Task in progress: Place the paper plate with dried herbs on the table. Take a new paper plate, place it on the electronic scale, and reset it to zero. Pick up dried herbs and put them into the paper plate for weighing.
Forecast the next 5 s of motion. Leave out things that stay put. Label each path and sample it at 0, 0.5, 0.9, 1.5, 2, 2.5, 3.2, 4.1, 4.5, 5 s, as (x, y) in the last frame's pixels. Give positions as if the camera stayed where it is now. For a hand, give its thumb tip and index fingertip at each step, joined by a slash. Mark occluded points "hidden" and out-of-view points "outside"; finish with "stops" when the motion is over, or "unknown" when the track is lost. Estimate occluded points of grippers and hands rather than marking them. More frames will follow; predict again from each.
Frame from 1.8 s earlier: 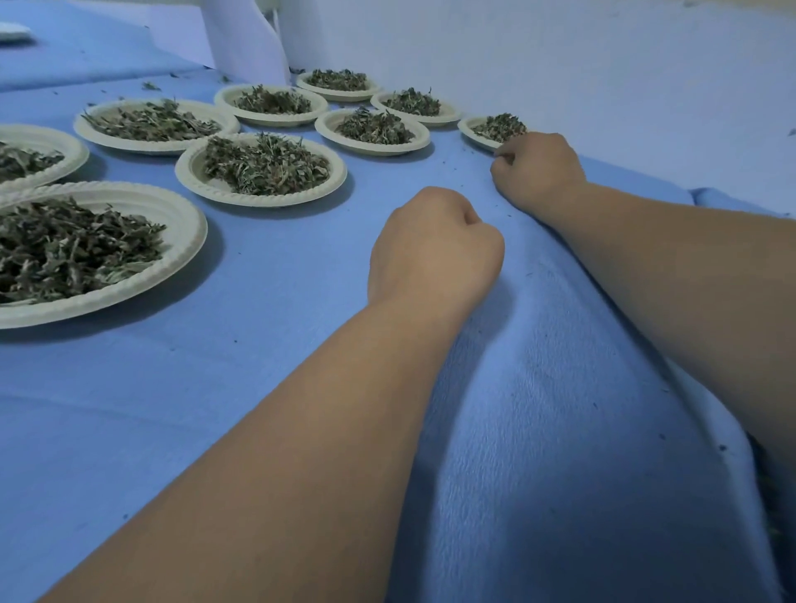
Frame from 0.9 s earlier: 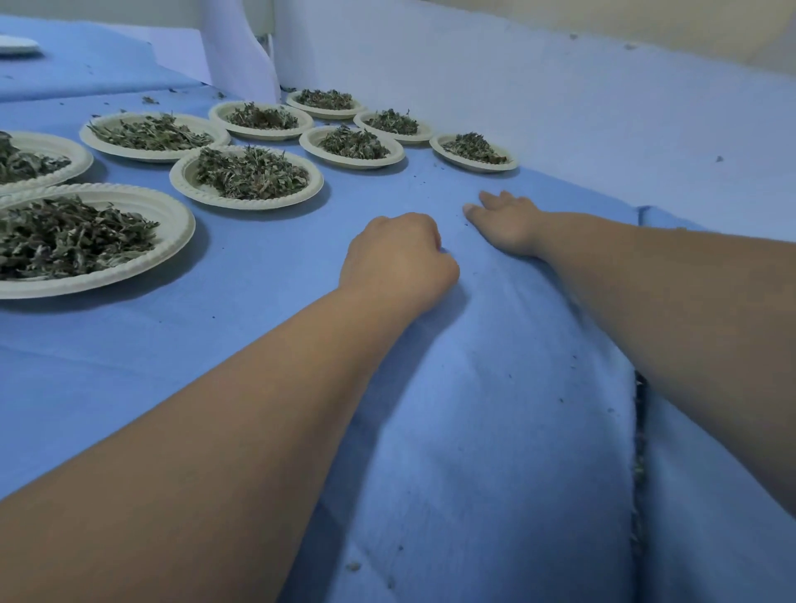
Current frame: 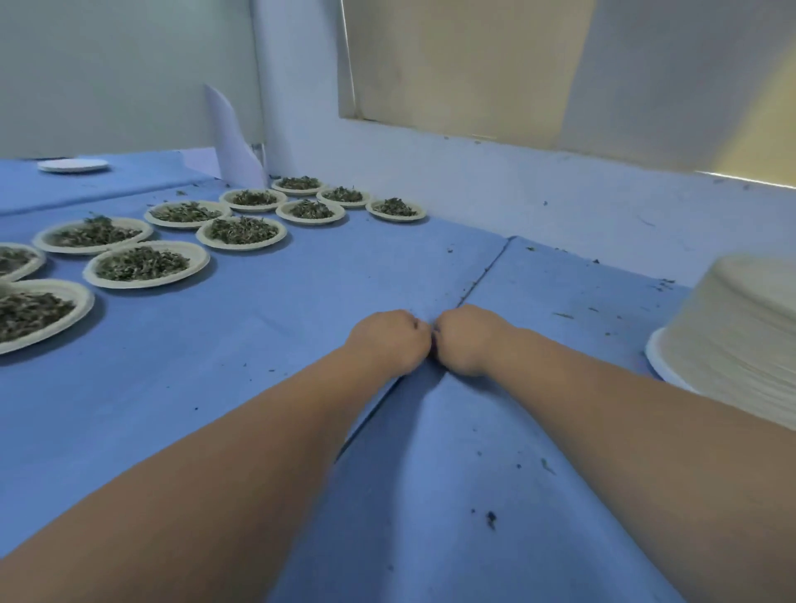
left hand: (415, 321)/(405, 333) (592, 402)/(588, 380) outside outside outside outside (699, 455)/(777, 450) (628, 456)/(694, 444) (628, 460)/(692, 446) (651, 456)/(693, 446)
right hand: (438, 336)/(444, 340) (640, 435)/(613, 419) outside outside outside outside outside outside outside outside

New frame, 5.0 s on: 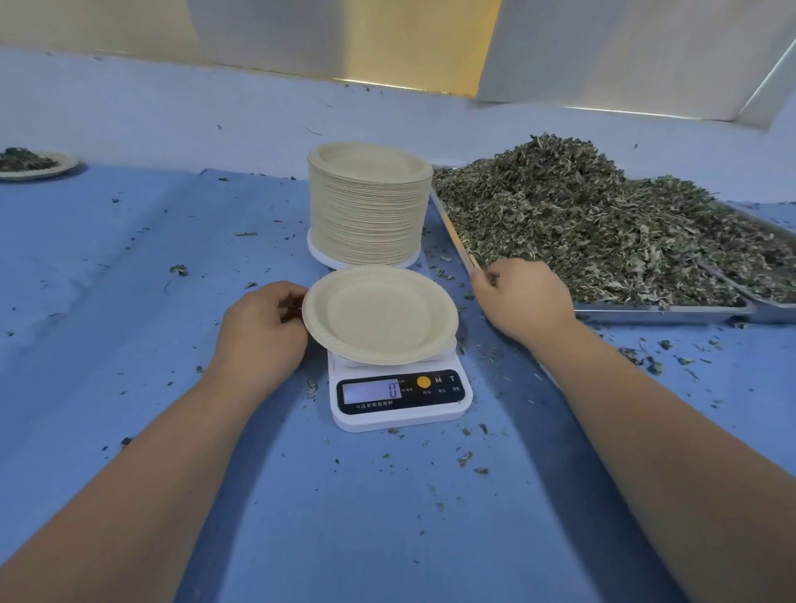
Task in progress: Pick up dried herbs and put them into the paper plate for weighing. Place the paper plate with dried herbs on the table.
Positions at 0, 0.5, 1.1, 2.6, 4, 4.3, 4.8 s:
beige paper plate: (381, 313) (381, 313) (381, 313) (381, 313) (346, 312) (246, 308) outside
handful of dried herbs: hidden (501, 270) (506, 225) (384, 317) (341, 316) (231, 315) outside
left hand: (292, 321)/(318, 300) (299, 315)/(317, 298) (287, 330)/(319, 300) (286, 334)/(316, 301) (269, 298)/(280, 271) (167, 293)/(190, 266) outside
right hand: (479, 268)/(506, 299) (497, 233)/(518, 269) (497, 176)/(518, 222) (474, 263)/(503, 302) (385, 288)/(404, 313) (260, 344)/(292, 328) outside/(30, 343)

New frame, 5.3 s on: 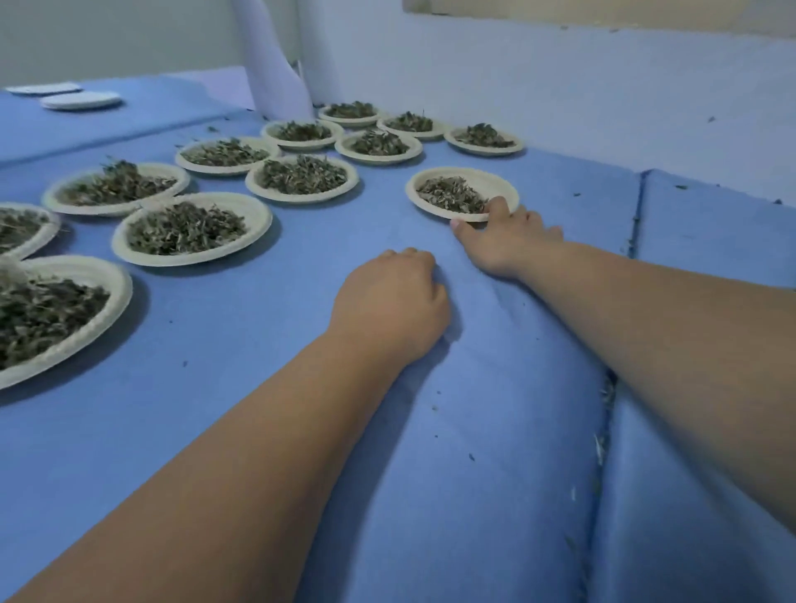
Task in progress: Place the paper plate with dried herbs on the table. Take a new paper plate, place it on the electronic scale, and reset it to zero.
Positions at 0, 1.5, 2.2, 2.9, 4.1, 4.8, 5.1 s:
beige paper plate: (461, 194) (471, 164) stops
handful of dried herbs: (451, 194) (456, 163) stops
left hand: (428, 276)/(424, 277) (488, 305)/(485, 265) (684, 449)/(632, 360) outside outside unknown
right hand: (455, 219)/(494, 210) (489, 246)/(514, 223) (718, 391)/(705, 303) unknown

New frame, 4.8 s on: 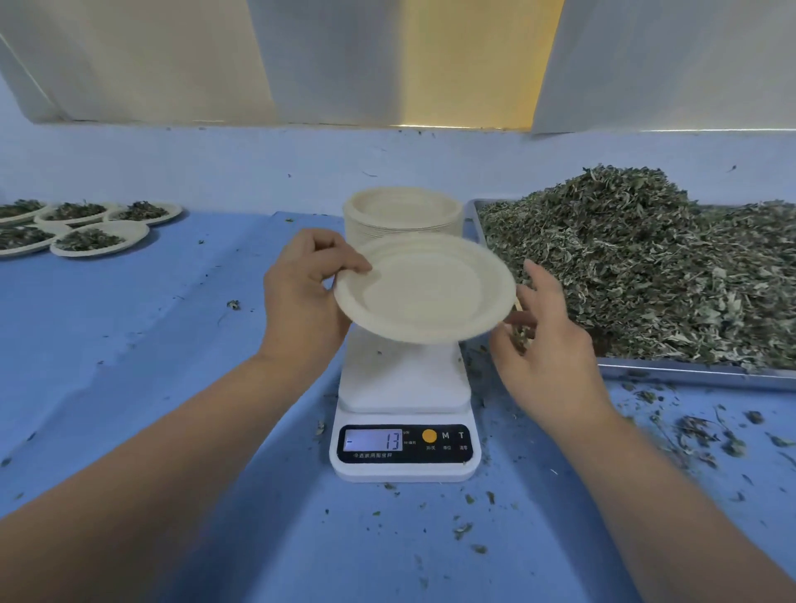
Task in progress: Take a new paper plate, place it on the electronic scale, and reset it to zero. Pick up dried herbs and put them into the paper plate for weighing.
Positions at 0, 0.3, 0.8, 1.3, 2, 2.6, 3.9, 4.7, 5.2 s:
beige paper plate: (425, 286) (406, 349) (400, 357) stops
left hand: (357, 287)/(371, 265) (335, 331)/(348, 308) (341, 341)/(338, 289) (296, 347)/(317, 318) (320, 293)/(341, 289) (310, 310)/(334, 300) (308, 311)/(322, 304) (308, 323)/(333, 310) (313, 324)/(335, 312)
right hand: (491, 328)/(525, 263) (479, 343)/(463, 311) (484, 345)/(464, 310) (504, 351)/(473, 297) (514, 341)/(478, 297) (511, 282)/(516, 274) (535, 269)/(529, 266) (529, 287)/(527, 296) (502, 300)/(536, 310)

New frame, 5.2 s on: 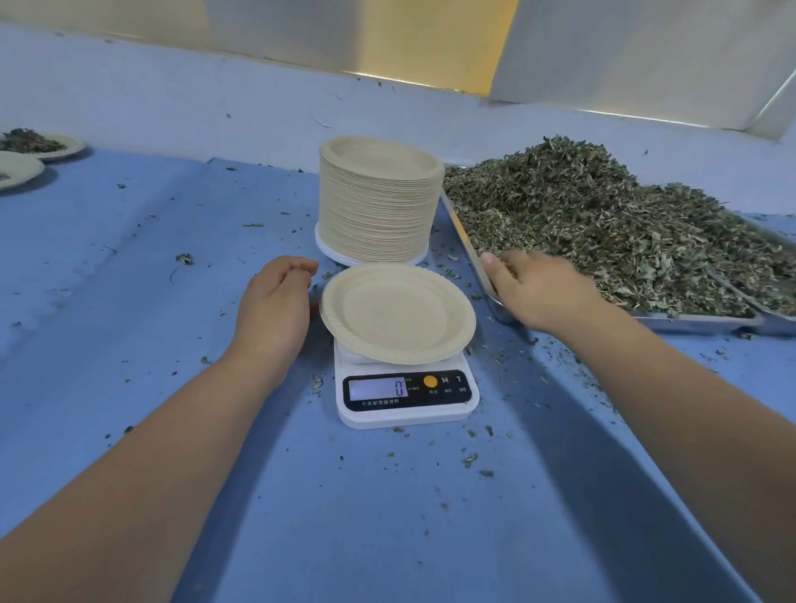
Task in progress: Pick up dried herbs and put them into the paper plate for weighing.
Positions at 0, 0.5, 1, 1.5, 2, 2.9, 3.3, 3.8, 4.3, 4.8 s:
handful of dried herbs: hidden hidden hidden (534, 245) (422, 223) (405, 312) stops
left hand: (297, 277)/(320, 265) (295, 278)/(325, 270) (302, 280)/(332, 275) (304, 281)/(333, 275) (302, 280)/(335, 275) (348, 276)/(374, 260) (357, 281)/(381, 265) (349, 277)/(375, 258) (306, 260)/(331, 250) (297, 264)/(324, 260)
right hand: (485, 255)/(507, 268) (485, 264)/(516, 293) (519, 229)/(540, 264) (523, 219)/(536, 255) (404, 173)/(429, 212) (490, 276)/(509, 303) (491, 275)/(509, 302) (490, 270)/(512, 303) (504, 230)/(525, 270) (382, 252)/(393, 269)

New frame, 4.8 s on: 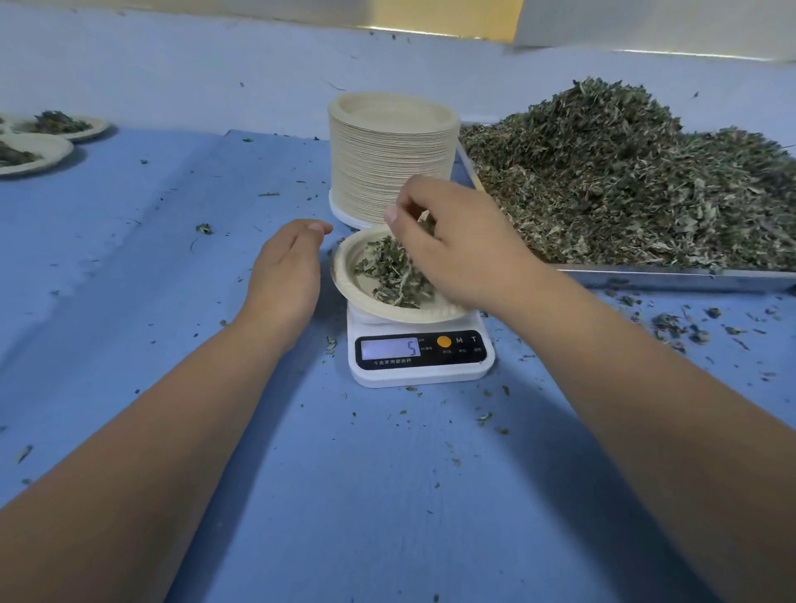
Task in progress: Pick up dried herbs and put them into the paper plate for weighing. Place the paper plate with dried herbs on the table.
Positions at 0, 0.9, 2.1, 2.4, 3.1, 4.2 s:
beige paper plate: (405, 274) (405, 274) (162, 253) outside outside outside
handful of dried herbs: (394, 270) (394, 270) (120, 251) outside outside outside
left hand: (307, 227)/(335, 223) (315, 229)/(342, 232) (78, 253)/(101, 224) outside outside (285, 184)/(292, 131)
right hand: (390, 208)/(403, 227) (472, 234)/(484, 272) (160, 292)/(209, 264) outside/(30, 290) outside (361, 227)/(360, 176)

